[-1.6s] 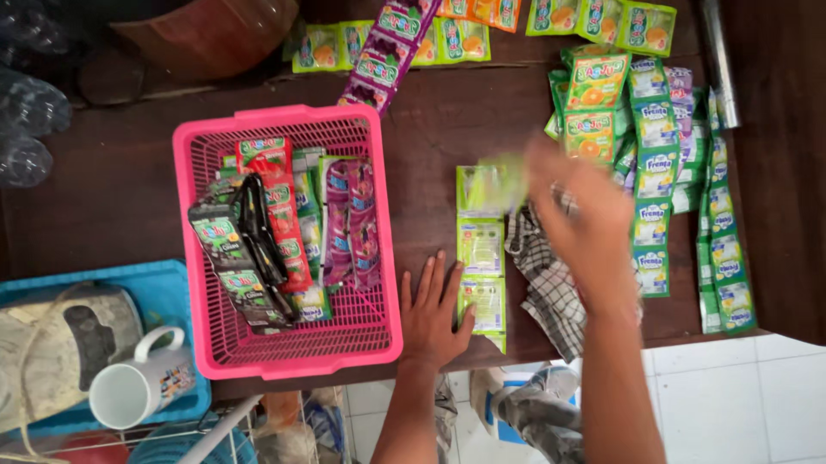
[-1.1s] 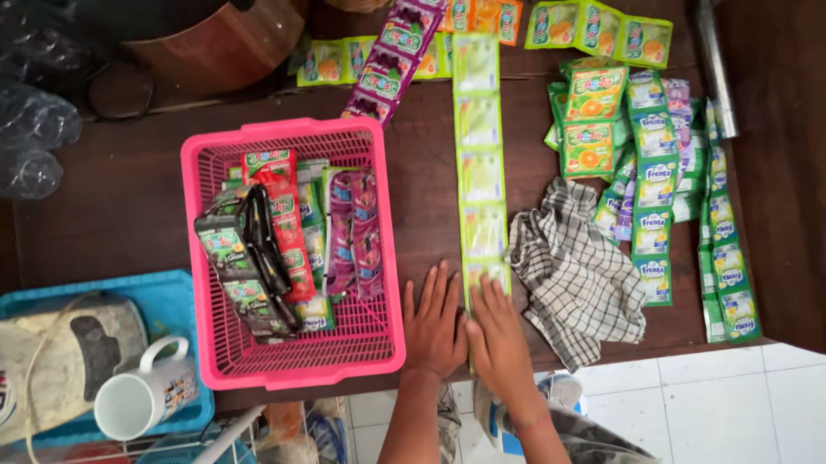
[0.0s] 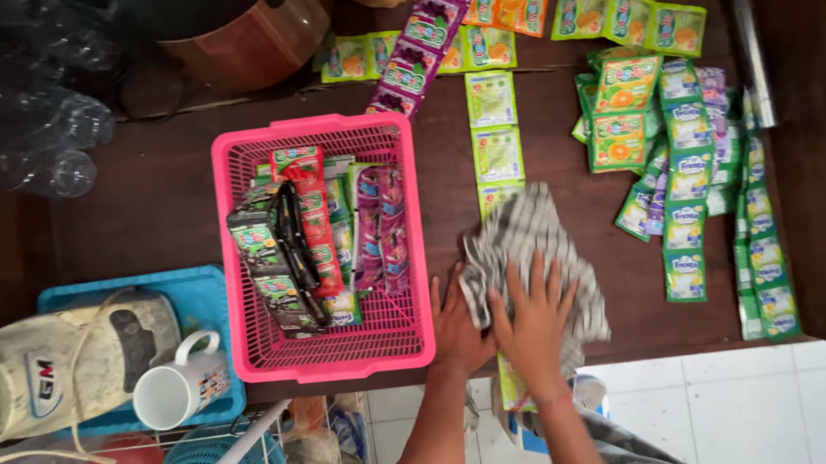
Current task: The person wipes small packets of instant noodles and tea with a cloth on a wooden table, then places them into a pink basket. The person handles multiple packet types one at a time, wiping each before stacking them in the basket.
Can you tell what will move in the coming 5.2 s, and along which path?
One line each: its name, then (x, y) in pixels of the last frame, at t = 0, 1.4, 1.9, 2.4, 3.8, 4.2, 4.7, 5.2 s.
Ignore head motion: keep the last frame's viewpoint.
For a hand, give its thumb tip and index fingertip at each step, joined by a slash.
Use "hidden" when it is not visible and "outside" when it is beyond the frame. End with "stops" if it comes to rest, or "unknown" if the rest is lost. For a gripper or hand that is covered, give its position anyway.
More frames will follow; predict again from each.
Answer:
lime-green sachet strip: (498, 201) (500, 207) (506, 282) (503, 267) (507, 255) stops
black-and-white checkered cloth: (532, 264) (530, 263) (530, 204) (512, 169) (540, 249) (552, 339) (656, 270) (656, 270)
right hand: (495, 297)/(510, 264) (503, 289)/(499, 248) (497, 223)/(499, 180) (487, 198)/(490, 155) (512, 273)/(514, 233) (535, 394)/(528, 336) (539, 312)/(554, 284) (515, 254)/(519, 248)

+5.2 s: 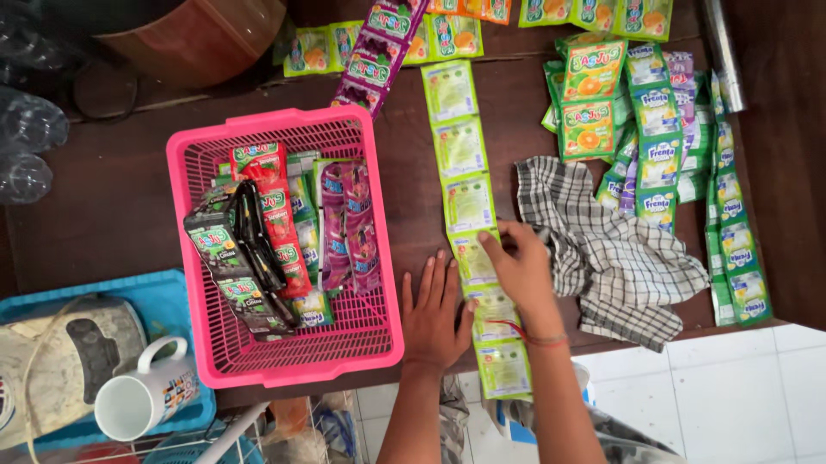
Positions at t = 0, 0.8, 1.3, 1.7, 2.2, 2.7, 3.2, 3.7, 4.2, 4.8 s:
lime-green sachet strip: (474, 233) (538, 339) (473, 250) (469, 204) (470, 190) (477, 274) (481, 265) (476, 204) (480, 210) (483, 243)
black-and-white checkered cloth: (607, 251) (607, 251) (585, 293) (493, 277) (507, 276) (496, 203) (499, 195) (504, 276) (499, 245) (588, 246)
left hand: (470, 303)/(448, 260) (449, 299)/(436, 259) (470, 302)/(447, 256) (473, 317)/(450, 275) (476, 315)/(453, 280) (480, 309)/(452, 262) (481, 299)/(452, 251) (480, 321)/(456, 277) (481, 307)/(454, 266) (485, 308)/(453, 261)
right hand: (481, 236)/(486, 231) (560, 277)/(612, 240) (552, 319)/(547, 285) (457, 283)/(457, 249) (466, 273)/(484, 232) (464, 191)/(474, 155) (471, 198)/(471, 159) (474, 285)/(476, 246) (468, 250)/(473, 210) (570, 231)/(607, 197)

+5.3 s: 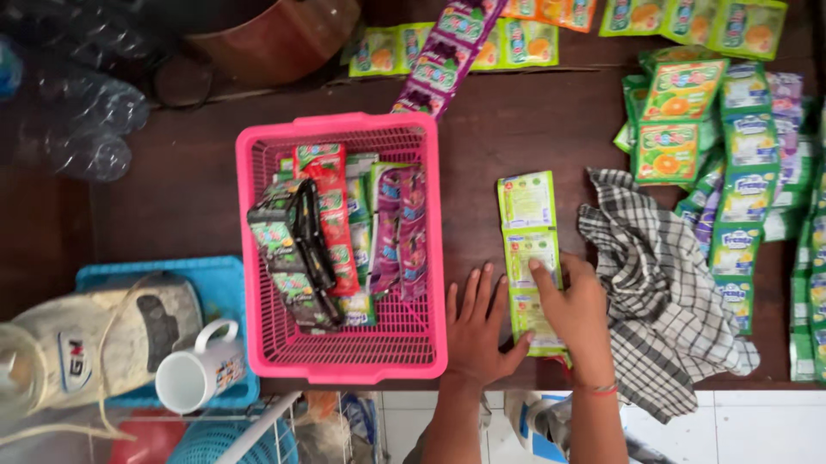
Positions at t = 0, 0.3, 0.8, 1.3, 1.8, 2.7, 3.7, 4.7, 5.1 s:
lime-green sachet strip: (532, 258) (560, 272) (363, 248) (359, 221) stops
green sachet strip with orange fruit pictures: (674, 121) (674, 121) (674, 121) (679, 118) outside outside outside outside (553, 234)
left hand: (529, 333)/(501, 278) (531, 334)/(500, 274) (529, 346)/(493, 279) (525, 334)/(499, 279) (520, 325)/(496, 274) outside outside outside (545, 310)/(514, 246)
right hand: (537, 265)/(553, 257) (568, 259)/(571, 246) (379, 241)/(396, 203) (657, 157)/(716, 130) outside outside outside outside (616, 339)/(639, 309)

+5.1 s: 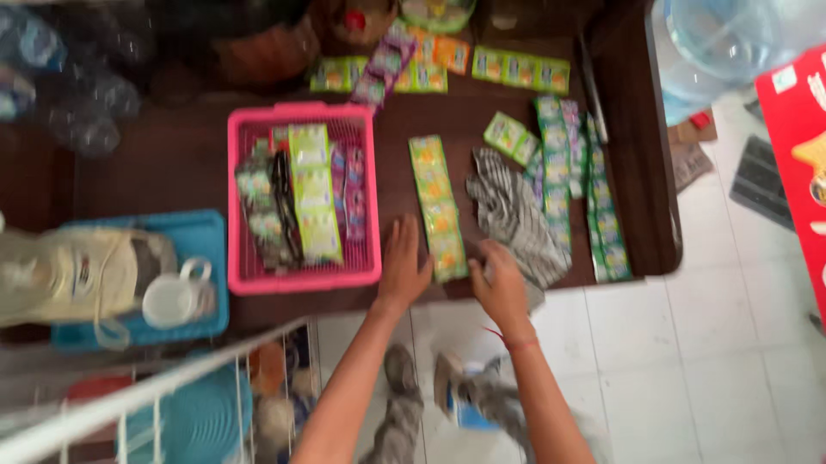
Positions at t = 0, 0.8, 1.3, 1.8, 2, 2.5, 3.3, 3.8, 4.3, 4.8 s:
black-and-white checkered cloth: (516, 222) (487, 218) (481, 194) (442, 227) (432, 213) (448, 224) (456, 234) (463, 238) (453, 254) (442, 212)
green sachet strip with orange fruit pictures: (438, 209) (437, 219) (433, 201) (437, 197) (434, 181) (436, 195) (436, 209) (435, 210) (438, 214) (438, 220)
left hand: (435, 254)/(412, 213) (441, 276)/(425, 236) (441, 275)/(425, 237) (437, 293)/(425, 253) (440, 293)/(420, 268) (439, 283)/(428, 248) (437, 284)/(425, 254) (435, 283)/(426, 239) (431, 288)/(427, 240) (441, 277)/(425, 239)
right hand: (473, 260)/(482, 240) (497, 237)/(508, 223) (509, 218)/(514, 195) (432, 271)/(459, 239) (423, 238)/(428, 196) (448, 257)/(452, 229) (454, 270)/(466, 237) (447, 265)/(471, 236) (442, 282)/(453, 266) (420, 202)/(422, 152)

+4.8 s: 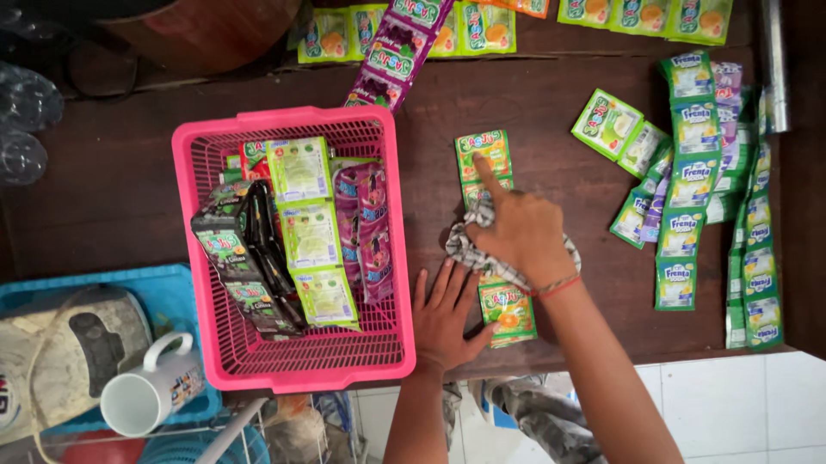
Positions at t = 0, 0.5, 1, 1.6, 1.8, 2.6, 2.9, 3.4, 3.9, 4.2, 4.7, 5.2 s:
black-and-white checkered cloth: (503, 242) (503, 252) (503, 252) (528, 245) (562, 302) (519, 281) (512, 257) (515, 280) (495, 174) (514, 295) (489, 172) (513, 316)
green sachet strip with orange fruit pictures: (494, 238) (493, 228) (488, 202) (492, 238) (493, 235) (491, 228) (486, 214) (489, 226) (485, 260) (491, 232) (480, 259) (488, 234)
right hand: (471, 223)/(477, 144) (473, 243)/(483, 188) (489, 274)/(488, 223) (538, 265)/(537, 215) (561, 314)/(575, 278) (509, 325)/(516, 276) (482, 275)/(503, 224) (497, 302)/(498, 250) (471, 202)/(474, 147) (493, 323)/(496, 275) (473, 197)/(469, 141) (502, 337)/(502, 290)

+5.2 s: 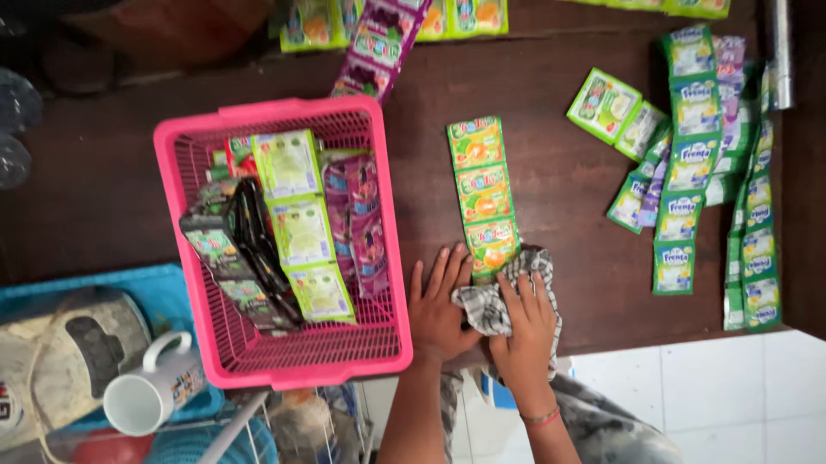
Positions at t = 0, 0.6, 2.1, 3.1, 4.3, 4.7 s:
black-and-white checkered cloth: (514, 303) (577, 209) (577, 209) (492, 161) (509, 223) (513, 221)
green sachet strip with orange fruit pictures: (488, 219) (490, 222) (481, 226) (481, 242) (474, 182) (474, 184)
left hand: (489, 318)/(467, 257) (489, 310)/(461, 255) (474, 296)/(453, 252) (477, 291)/(463, 245) (482, 297)/(463, 255) (484, 298)/(462, 247)
right hand: (503, 323)/(503, 276) (533, 289)/(564, 262) (585, 228)/(610, 208) (474, 195)/(471, 147) (491, 253)/(486, 211) (487, 249)/(488, 207)

